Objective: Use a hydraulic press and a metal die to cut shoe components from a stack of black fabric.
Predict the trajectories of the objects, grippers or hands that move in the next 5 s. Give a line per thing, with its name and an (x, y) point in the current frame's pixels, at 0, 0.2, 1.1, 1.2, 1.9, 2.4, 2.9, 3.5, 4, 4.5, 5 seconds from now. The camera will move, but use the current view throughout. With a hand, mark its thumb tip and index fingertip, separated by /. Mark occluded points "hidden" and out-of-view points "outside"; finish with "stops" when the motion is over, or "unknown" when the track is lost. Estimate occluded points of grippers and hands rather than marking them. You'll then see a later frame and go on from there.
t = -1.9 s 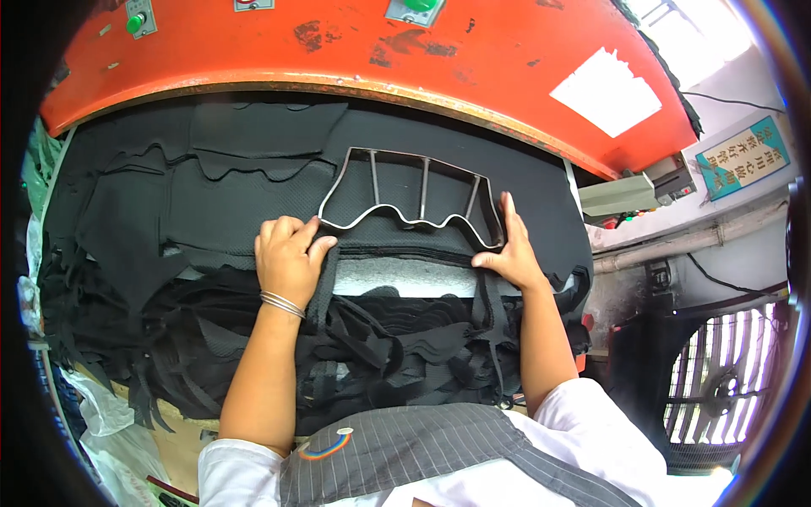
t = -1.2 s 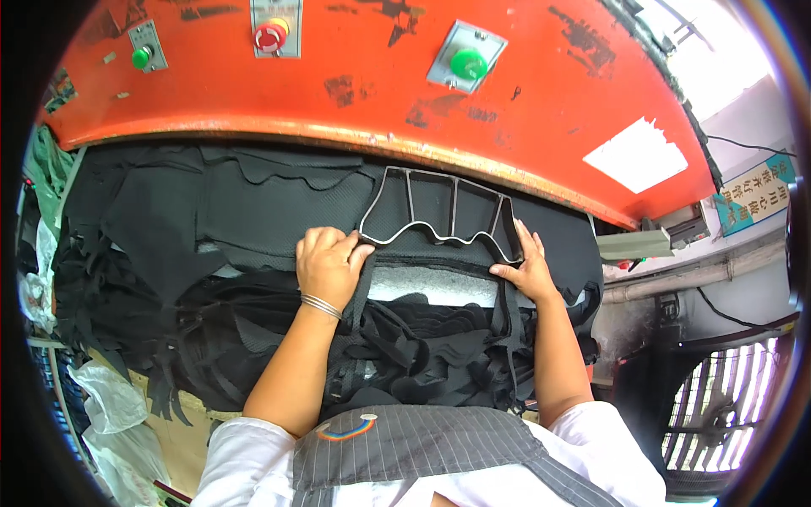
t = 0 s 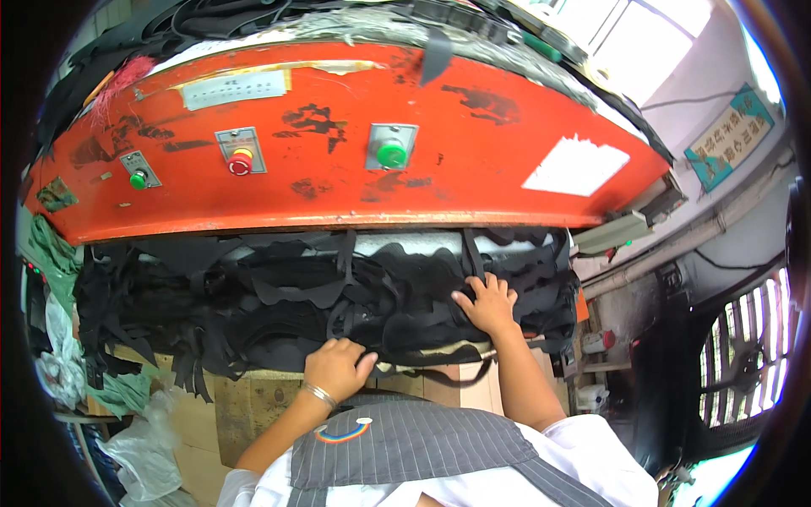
metal cutting die: hidden hidden (423, 309) (422, 315) (431, 251) (403, 247) (410, 243) hidden hidden hidden (436, 263)
layered black fabric sheets: (329, 285) (339, 283) (340, 306) (340, 306) (340, 306) (340, 306) (341, 308) (314, 322) (314, 322) (400, 334) (419, 359)
left hand: (373, 357)/(361, 355) (372, 349)/(357, 353) (361, 339)/(350, 331) (366, 342)/(355, 337) (363, 309)/(354, 289) (348, 279)/(339, 267) (345, 274)/(338, 265) (110, 193)/(94, 204) (289, 326)/(288, 325) (422, 402)/(398, 403) (365, 368)/(356, 365)
right hand: (454, 299)/(469, 279) (458, 292)/(472, 284) (427, 336)/(429, 308) (429, 341)/(432, 313) (438, 275)/(449, 264) (454, 267)/(469, 225) (462, 269)/(476, 230) (385, 197)/(407, 169) (421, 349)/(427, 334) (431, 422)/(436, 393) (470, 324)/(469, 310)

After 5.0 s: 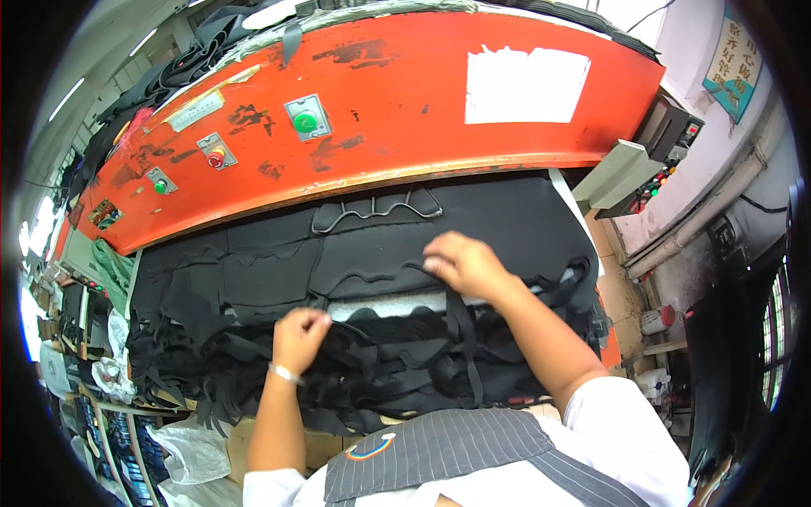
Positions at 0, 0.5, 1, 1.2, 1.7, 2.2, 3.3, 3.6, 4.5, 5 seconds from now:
metal cutting die: (376, 209) (372, 222) (369, 222) (357, 215) (448, 138) (529, 249) (495, 235) (495, 235) (506, 261) (505, 243)
layered black fabric sheets: (348, 285) (348, 285) (348, 285) (348, 285) (348, 285) (348, 285) (396, 311) (398, 306) (373, 290) (373, 290)
left hand: (327, 321)/(322, 321) (325, 260)/(320, 255) (329, 266)/(324, 264) (315, 250)/(311, 245) (335, 253)/(329, 241) (378, 209)/(353, 199) (454, 298)/(439, 286) (458, 305)/(439, 288) (457, 301)/(445, 290) (458, 282)/(448, 275)
right hand: (426, 270)/(427, 258) (428, 244)/(433, 240) (373, 245)/(375, 215) (385, 253)/(391, 232) (417, 183)/(411, 174) (507, 240)/(517, 216) (572, 239)/(560, 249) (605, 273)/(599, 277) (551, 284)/(560, 271) (558, 266)/(558, 256)

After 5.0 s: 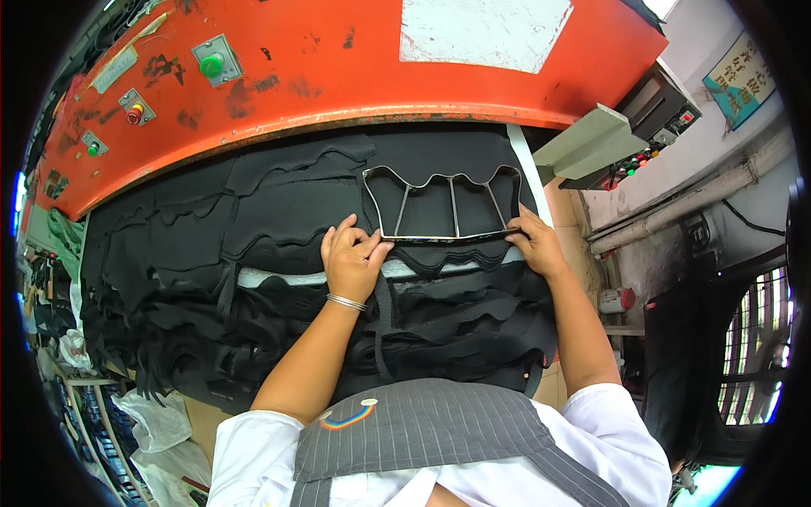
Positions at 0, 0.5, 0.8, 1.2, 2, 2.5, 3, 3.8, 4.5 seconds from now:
metal cutting die: (446, 207) (419, 142) hidden hidden hidden (438, 203) (451, 205) (433, 161) (438, 147)
layered black fabric sheets: (323, 260) (323, 260) (323, 260) (323, 260) (317, 212) (320, 258) stops
left hand: (388, 246)/(378, 237) (202, 150)/(189, 142) (98, 168)/(81, 181) (129, 168)/(122, 159) (332, 260)/(314, 262) (380, 249)/(376, 235) (417, 241)/(401, 202) (365, 192)/(362, 181) (380, 181)/(371, 170)
right hand: (509, 238)/(511, 227) (441, 151)/(455, 116) (209, 87)/(224, 65) (242, 99)/(259, 75) (457, 242)/(476, 219) (463, 252)/(466, 224) (495, 260)/(497, 254) (459, 201)/(459, 178) (492, 179)/(499, 166)

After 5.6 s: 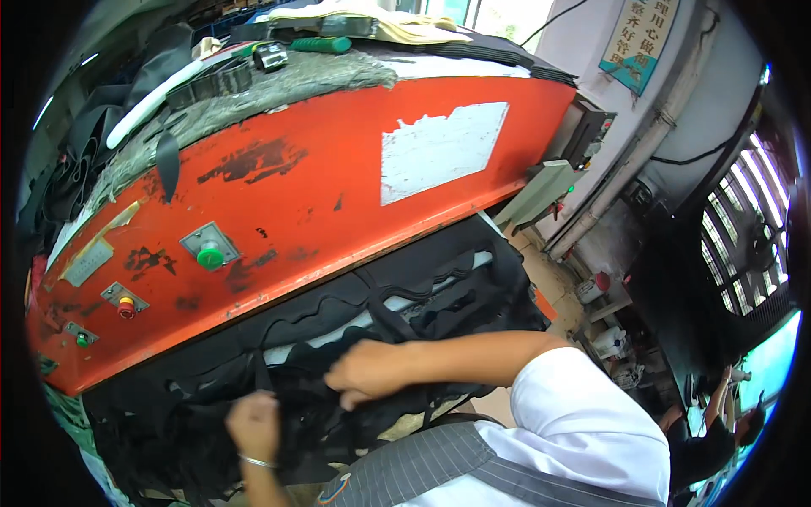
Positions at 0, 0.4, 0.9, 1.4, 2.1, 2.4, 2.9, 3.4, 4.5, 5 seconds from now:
metal cutting die: hidden hidden (437, 264) (430, 282) (436, 267) (428, 241) (483, 399) (496, 392) stops
layered black fabric sheets: (310, 349) (355, 353) (457, 378) stops
stack of cut black fabric pieces: hidden hidden hidden hidden hidden (452, 275) (457, 269) (506, 256) (460, 322) (546, 266)
stack of cut black fabric pieces: (350, 400) (350, 400) (350, 400) (350, 400) (350, 400) (350, 400) (350, 400) (350, 400) (352, 381) (365, 376)
left hand: (265, 399)/(266, 399) (397, 410)/(385, 417) (401, 391)/(390, 400) (403, 320)/(397, 317) (422, 300)/(420, 296) (388, 281)/(373, 271) (417, 285)/(386, 278) (468, 269)/(441, 255) (334, 389)/(307, 357) (335, 391)/(304, 359)
right hand: (353, 409)/(344, 383) (408, 427)/(398, 407) (462, 332)/(456, 320) (447, 300)/(450, 294) (446, 306)/(443, 280) (477, 300)/(472, 297) (520, 398)/(507, 384) (468, 332)/(449, 291) (467, 317)/(473, 304) (573, 225)/(552, 228)

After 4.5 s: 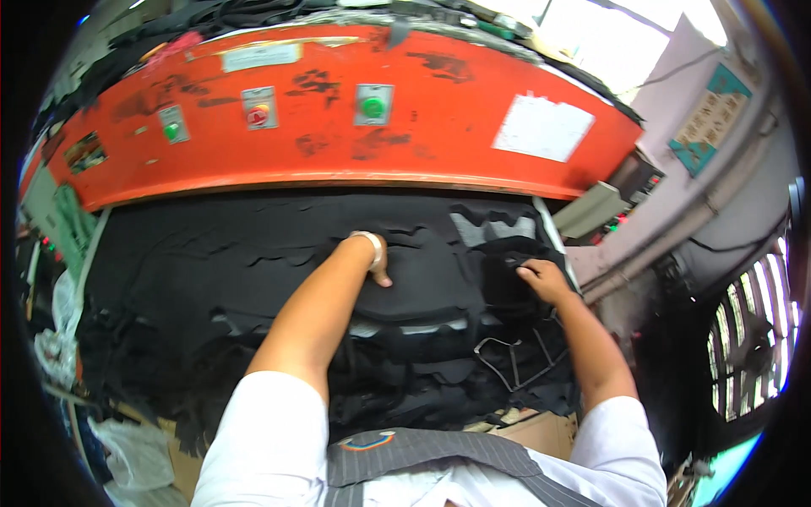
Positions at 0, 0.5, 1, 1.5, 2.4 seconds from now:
stack of cut black fabric pieces: (513, 273) (590, 253) (504, 288) (502, 294) (500, 303)
stack of cut black fabric pieces: (412, 279) (425, 277) (361, 321) (294, 295) (308, 294)
left hand: (384, 289)/(368, 258) (385, 291)/(367, 256) (314, 350)/(298, 296) (267, 295)/(268, 253) (273, 299)/(271, 265)
right hand: (519, 271)/(524, 269) (618, 222)/(602, 225) (485, 276)/(494, 268) (480, 272)/(493, 270) (489, 272)/(496, 270)

